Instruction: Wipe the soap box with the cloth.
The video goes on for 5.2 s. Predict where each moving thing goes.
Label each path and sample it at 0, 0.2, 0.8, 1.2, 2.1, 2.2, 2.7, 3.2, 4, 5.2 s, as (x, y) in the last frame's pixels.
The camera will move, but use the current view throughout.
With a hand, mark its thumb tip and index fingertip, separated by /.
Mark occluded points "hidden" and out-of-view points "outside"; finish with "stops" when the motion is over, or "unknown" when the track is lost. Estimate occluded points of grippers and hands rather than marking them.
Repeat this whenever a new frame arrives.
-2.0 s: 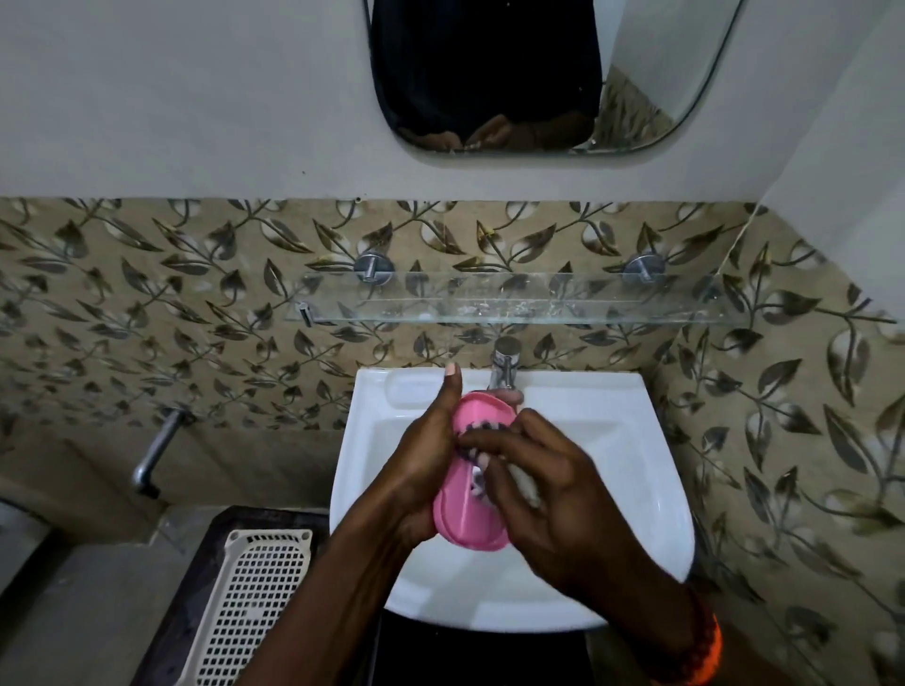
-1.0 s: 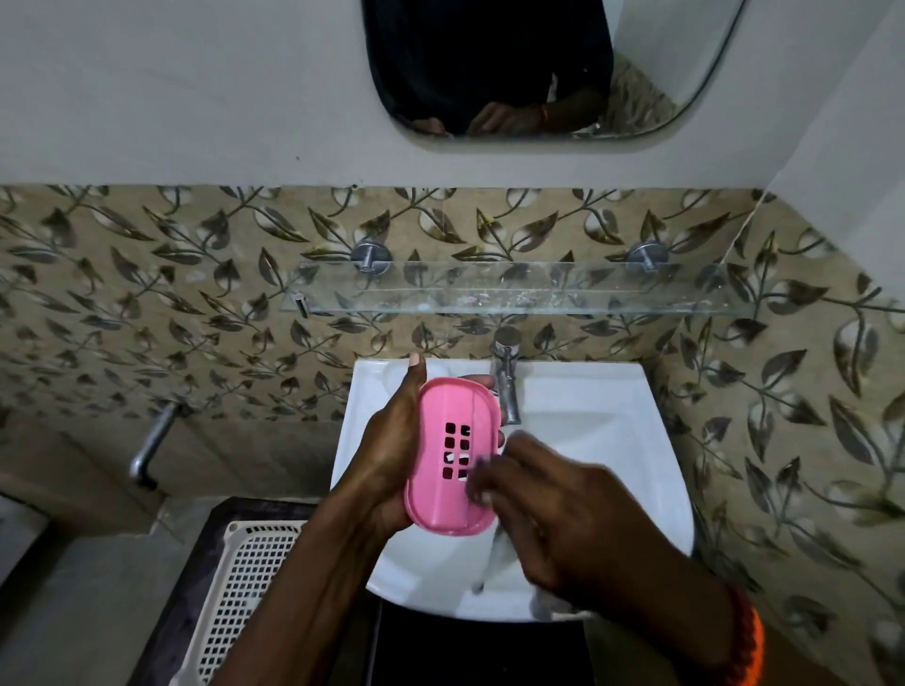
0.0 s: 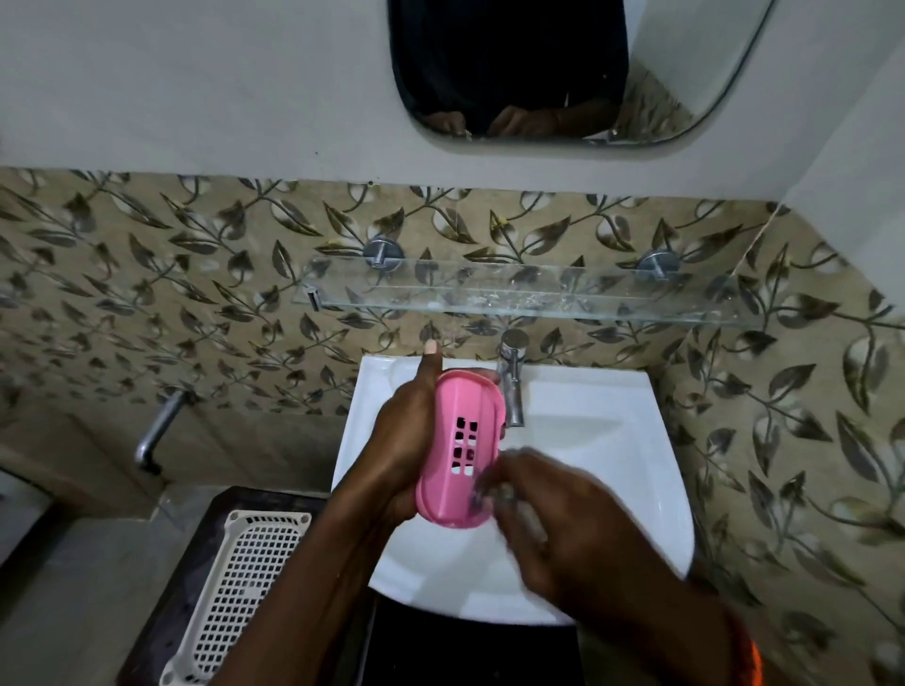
pink slotted soap box base: (461, 448) (469, 449) (476, 433) (463, 439) (464, 449) (472, 450) (488, 464) (477, 481) (460, 482) (456, 449)
striped cloth: (512, 506) (498, 545) (476, 556) (648, 500) (518, 594) (495, 502) (480, 525) (521, 500) (513, 543) (492, 474)
left hand: (434, 347)/(481, 394) (443, 355)/(490, 404) (433, 340)/(485, 381) (424, 331)/(483, 375) (433, 340)/(488, 395) (438, 339)/(492, 406) (479, 357)/(533, 429) (474, 363)/(523, 429) (428, 361)/(497, 396) (409, 369)/(476, 391)
right hand: (487, 499)/(477, 491) (456, 522)/(450, 515) (453, 506)/(440, 507) (483, 511)/(478, 517) (515, 546)/(492, 523) (525, 511)/(502, 493) (482, 545)/(468, 527) (514, 459)/(492, 436) (486, 481)/(503, 501) (460, 448)/(476, 447)

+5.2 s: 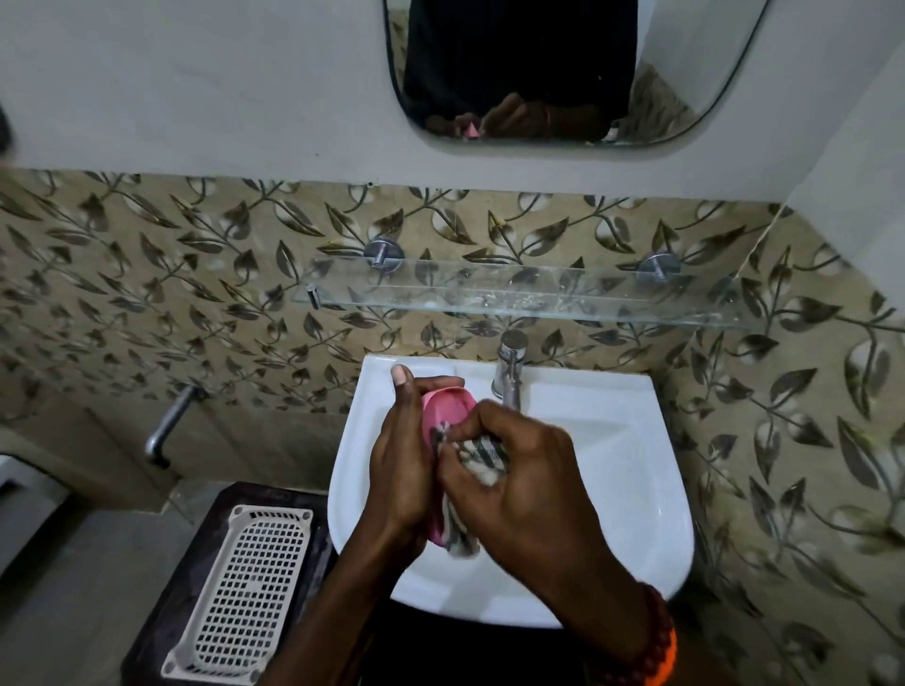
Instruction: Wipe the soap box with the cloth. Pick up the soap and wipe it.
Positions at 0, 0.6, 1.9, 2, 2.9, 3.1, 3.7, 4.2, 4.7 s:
pink slotted soap box base: (441, 446) (457, 494) (430, 463) (410, 468) (292, 495) (311, 496) (341, 507) (359, 497) (425, 472)
white soap box lid with pink floral label: (424, 371) (424, 371) (424, 371) (424, 371) (429, 386) (434, 415) (471, 442) (506, 466) (450, 426)
striped cloth: (474, 470) (482, 438) (488, 517) (480, 538) (464, 448) (466, 475) (543, 506) (557, 499) (491, 530)
left hand: (395, 365)/(464, 388) (416, 374)/(479, 403) (380, 372)/(450, 398) (363, 382)/(427, 408) (264, 419)/(326, 450) (286, 420)/(346, 455) (319, 432)/(370, 455) (355, 416)/(398, 454) (445, 422)/(461, 411)
right hand: (443, 443)/(458, 443) (447, 418)/(443, 405) (461, 516)/(459, 507) (444, 496)/(459, 502) (448, 395)/(460, 402) (456, 423)/(471, 428) (532, 456)/(548, 454) (539, 464)/(547, 472) (463, 462)/(475, 491)

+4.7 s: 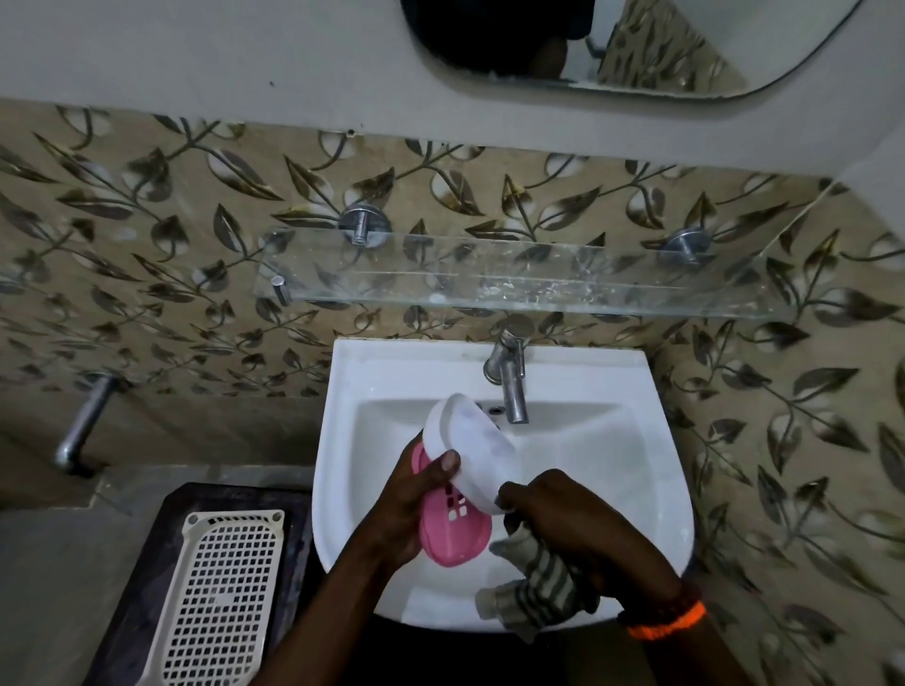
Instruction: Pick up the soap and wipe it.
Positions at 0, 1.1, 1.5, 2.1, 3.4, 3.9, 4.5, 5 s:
pink slotted soap box base: (450, 512) (457, 530) (466, 541) (472, 488) (505, 552) (485, 528) (460, 525) (493, 533)
white soap box lid with pink floral label: (474, 453) (481, 438) (480, 459) (513, 462) (579, 450) (590, 511) (587, 498) (575, 465)
striped cloth: (537, 580) (500, 485) (611, 435) (563, 511) (602, 364) (542, 446) (630, 474) (619, 393)
left hand: (475, 456)/(477, 425) (466, 391)/(489, 396) (494, 390)/(501, 376) (538, 407)/(522, 366) (581, 499)/(560, 438) (562, 499)/(577, 433) (563, 509)/(542, 470) (570, 480)/(543, 447)
right hand: (492, 496)/(512, 531) (491, 486)/(503, 511) (513, 455)/(501, 404) (546, 433)/(518, 426) (650, 400)/(617, 377) (564, 475)/(545, 450) (592, 495)/(597, 433) (630, 421)/(625, 369)

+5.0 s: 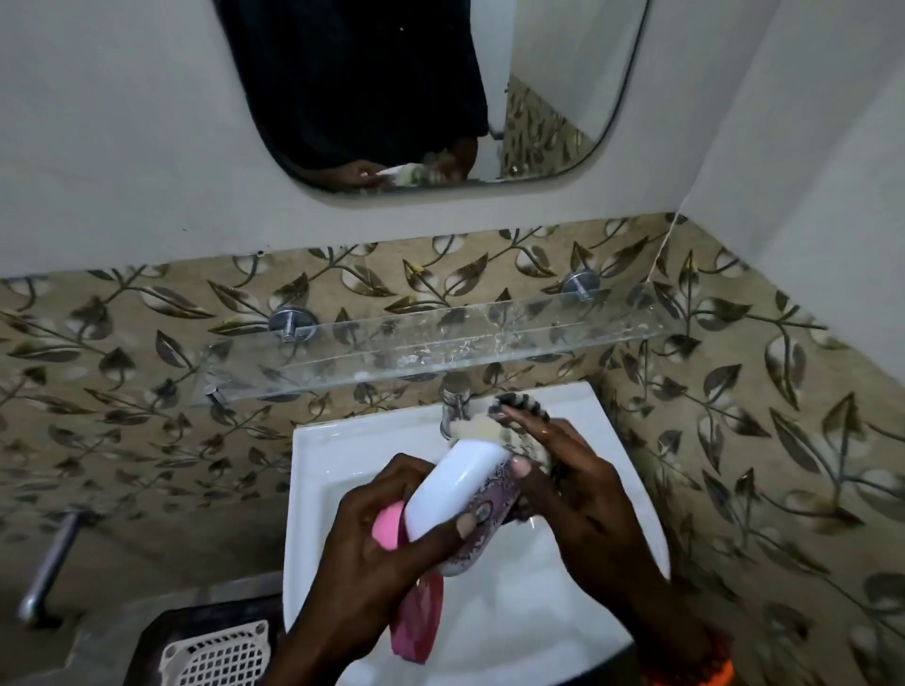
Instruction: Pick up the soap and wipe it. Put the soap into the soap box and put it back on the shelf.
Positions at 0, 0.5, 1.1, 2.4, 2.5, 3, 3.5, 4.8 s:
pink slotted soap box base: (413, 587) (408, 588) (433, 598) outside (221, 678) (280, 613) (360, 547) (411, 523)
white soap box lid with pink floral label: (464, 505) (488, 508) (444, 494) (223, 591) (227, 580) (294, 522) (420, 454) (463, 503)
striped cloth: (506, 431) (553, 507) (503, 460) (354, 434) (372, 421) (382, 426) stops
left hand: (474, 520)/(456, 495) (508, 553)/(488, 505) (445, 494)/(462, 465) (139, 626)/(165, 607) (187, 597)/(216, 587) (272, 515)/(300, 505) (303, 439)/(371, 448) (382, 451)/(423, 441)
right hand: (517, 455)/(503, 409) (505, 526)/(508, 470) (506, 504)/(485, 451) (378, 413)/(366, 405) (396, 436)/(377, 421) (376, 492)/(337, 438) (406, 501)/(410, 401) (436, 558)/(455, 450)

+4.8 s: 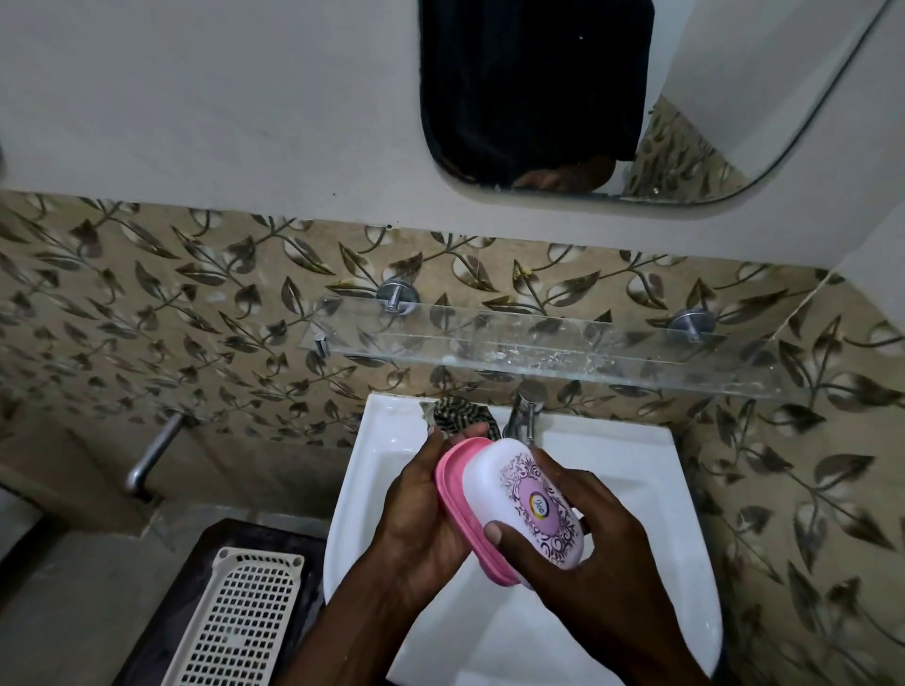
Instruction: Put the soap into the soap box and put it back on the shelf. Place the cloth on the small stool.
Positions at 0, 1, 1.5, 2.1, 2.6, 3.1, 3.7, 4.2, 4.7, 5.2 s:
pink slotted soap box base: (467, 509) (467, 521) (479, 464) (549, 340) (547, 346) (550, 347) (550, 347) (550, 347) (550, 347) hidden
white soap box lid with pink floral label: (525, 505) (500, 496) (525, 439) (554, 315) (554, 320) (554, 318) (554, 318) (554, 318) (554, 318) hidden
striped cloth: (461, 417) (461, 417) (461, 417) (461, 417) (461, 417) (461, 417) (448, 413) (442, 408) (396, 479) (210, 630)
left hand: (459, 432)/(497, 435) (467, 428)/(496, 432) (474, 383)/(505, 387) (535, 349)/(523, 284) (541, 346)/(524, 287) (476, 406)/(469, 408) (422, 435)/(431, 423) (388, 420)/(403, 403) (367, 463)/(409, 485) (209, 658)/(210, 652)
right hand: (492, 547)/(528, 452) (468, 524)/(500, 467) (499, 499)/(519, 384) (551, 355)/(567, 299) (555, 358)/(568, 302) (538, 388)/(542, 383) (462, 434)/(460, 418) (472, 399)/(461, 387) (382, 423)/(385, 416) (227, 479)/(220, 473)

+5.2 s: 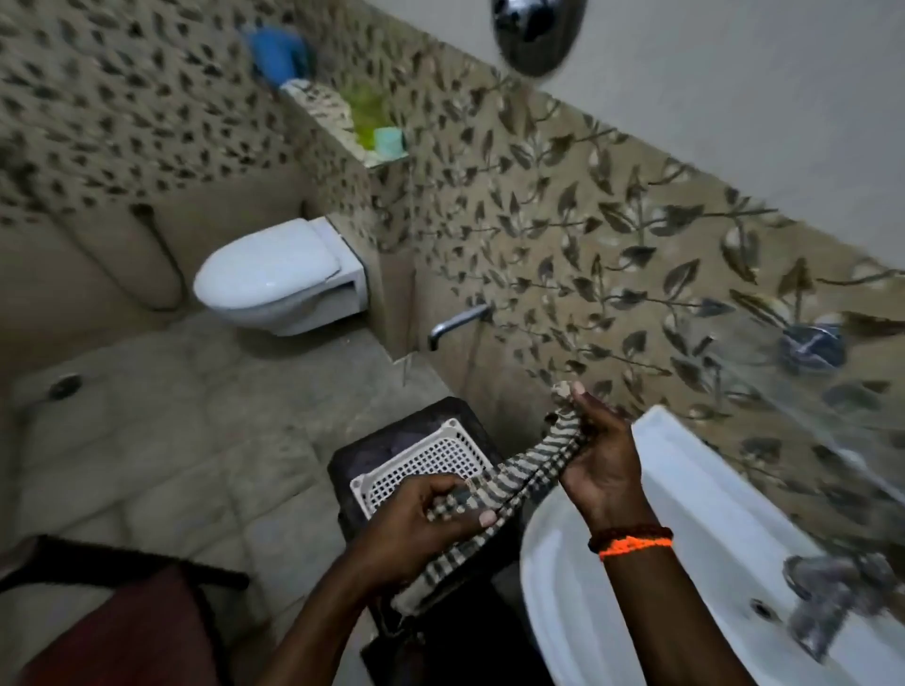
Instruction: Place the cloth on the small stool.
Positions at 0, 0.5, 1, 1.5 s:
striped cloth: (502, 491) (394, 450) (415, 481) (417, 473)
left hand: (493, 508)/(492, 504) (364, 456)/(347, 492) (388, 499)/(391, 498) (387, 516)/(386, 509)
right hand: (561, 394)/(560, 386) (462, 372)/(463, 386) (456, 473)/(456, 467) (473, 472)/(466, 463)

